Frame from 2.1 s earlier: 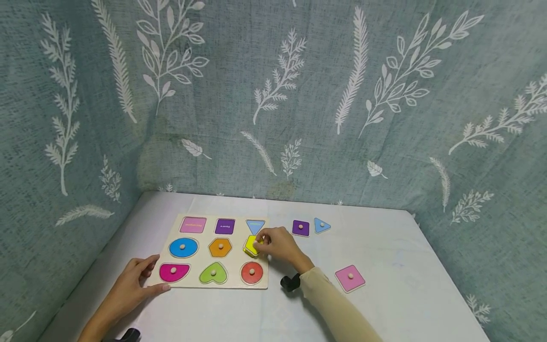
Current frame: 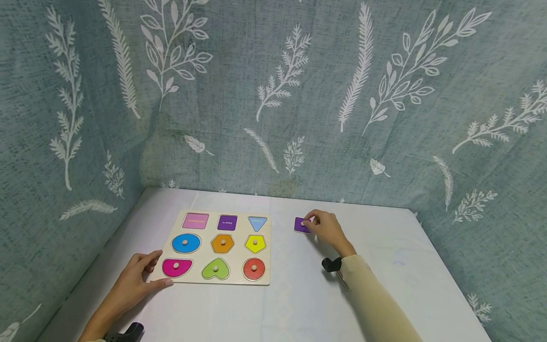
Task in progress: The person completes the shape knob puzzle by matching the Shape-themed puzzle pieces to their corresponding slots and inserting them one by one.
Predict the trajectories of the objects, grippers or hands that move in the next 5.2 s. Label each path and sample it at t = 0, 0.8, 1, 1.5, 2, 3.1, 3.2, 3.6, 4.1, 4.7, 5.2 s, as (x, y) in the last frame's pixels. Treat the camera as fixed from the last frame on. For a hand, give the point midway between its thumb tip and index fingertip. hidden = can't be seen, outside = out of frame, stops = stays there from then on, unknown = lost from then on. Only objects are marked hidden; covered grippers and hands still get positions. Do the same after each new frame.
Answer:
light blue triangle puzzle piece: hidden (322, 224) (323, 223) (322, 223) (322, 223) (307, 226) (304, 227) (295, 226) (284, 226) (269, 226) (260, 225)
right hand: (297, 221) (317, 224) (317, 223) (316, 222) (316, 223) (301, 226) (299, 226) (290, 224) (279, 224) (264, 224) (255, 223)

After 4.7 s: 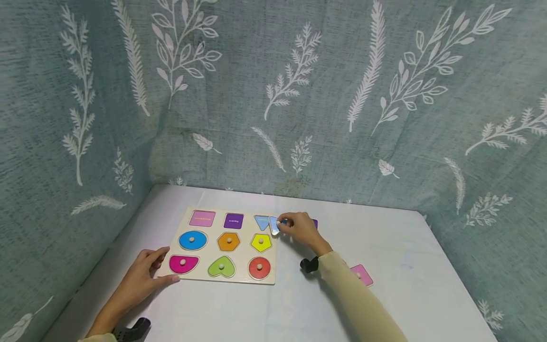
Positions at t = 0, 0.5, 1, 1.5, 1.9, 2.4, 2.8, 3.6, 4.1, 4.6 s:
light blue triangle puzzle piece: (275, 225) (266, 224) stops
right hand: (271, 224) (262, 222) (258, 220) (256, 220) (256, 221) (258, 222) (276, 223) (301, 225) stops

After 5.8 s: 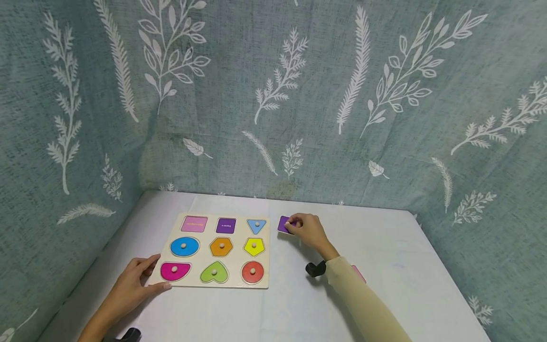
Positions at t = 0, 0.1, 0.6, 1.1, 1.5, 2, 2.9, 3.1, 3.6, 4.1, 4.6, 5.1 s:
purple square puzzle piece: (286, 225) (286, 225) (282, 224) (275, 223) (264, 222) (252, 222) (230, 227) (228, 229) (227, 226) stops
right hand: (280, 224) (279, 224) (275, 223) (268, 222) (258, 222) (245, 222) (224, 226) (221, 228) (220, 225) (218, 225) (217, 225) (224, 225)

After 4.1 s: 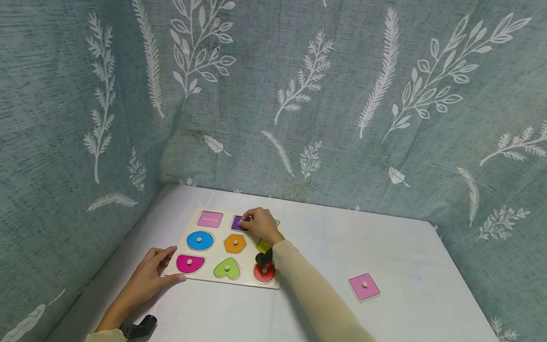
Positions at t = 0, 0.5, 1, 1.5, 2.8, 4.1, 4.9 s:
pink rectangle puzzle piece: (364, 287) (364, 287) (364, 287) (364, 287) (366, 285) (363, 279) (351, 272)
right hand: (234, 222) (232, 221) (240, 222) (272, 232) (356, 282) (354, 279) (343, 271)

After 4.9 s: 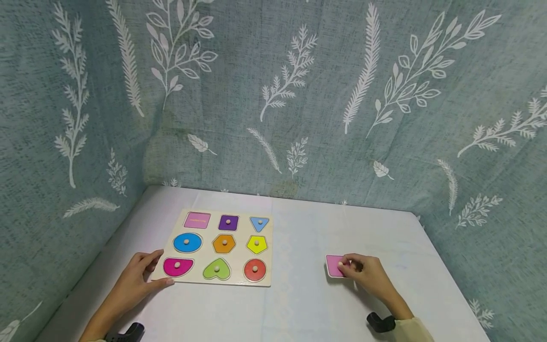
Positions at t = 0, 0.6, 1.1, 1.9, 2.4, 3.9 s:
pink rectangle puzzle piece: (339, 266) (330, 260) (323, 252) (310, 245) (295, 239) (250, 231)
right hand: (332, 265) (324, 259) (317, 252) (304, 245) (290, 240) (245, 229)

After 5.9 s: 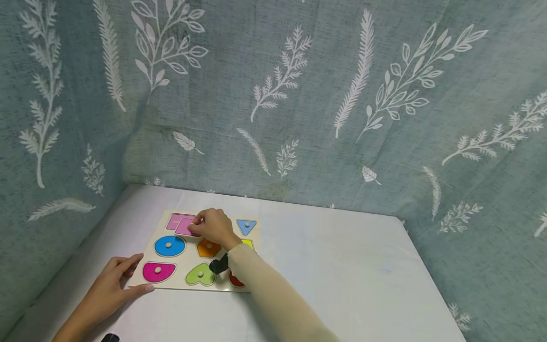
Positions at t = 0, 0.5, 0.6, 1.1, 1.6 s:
right hand: (187, 226) (178, 222) stops

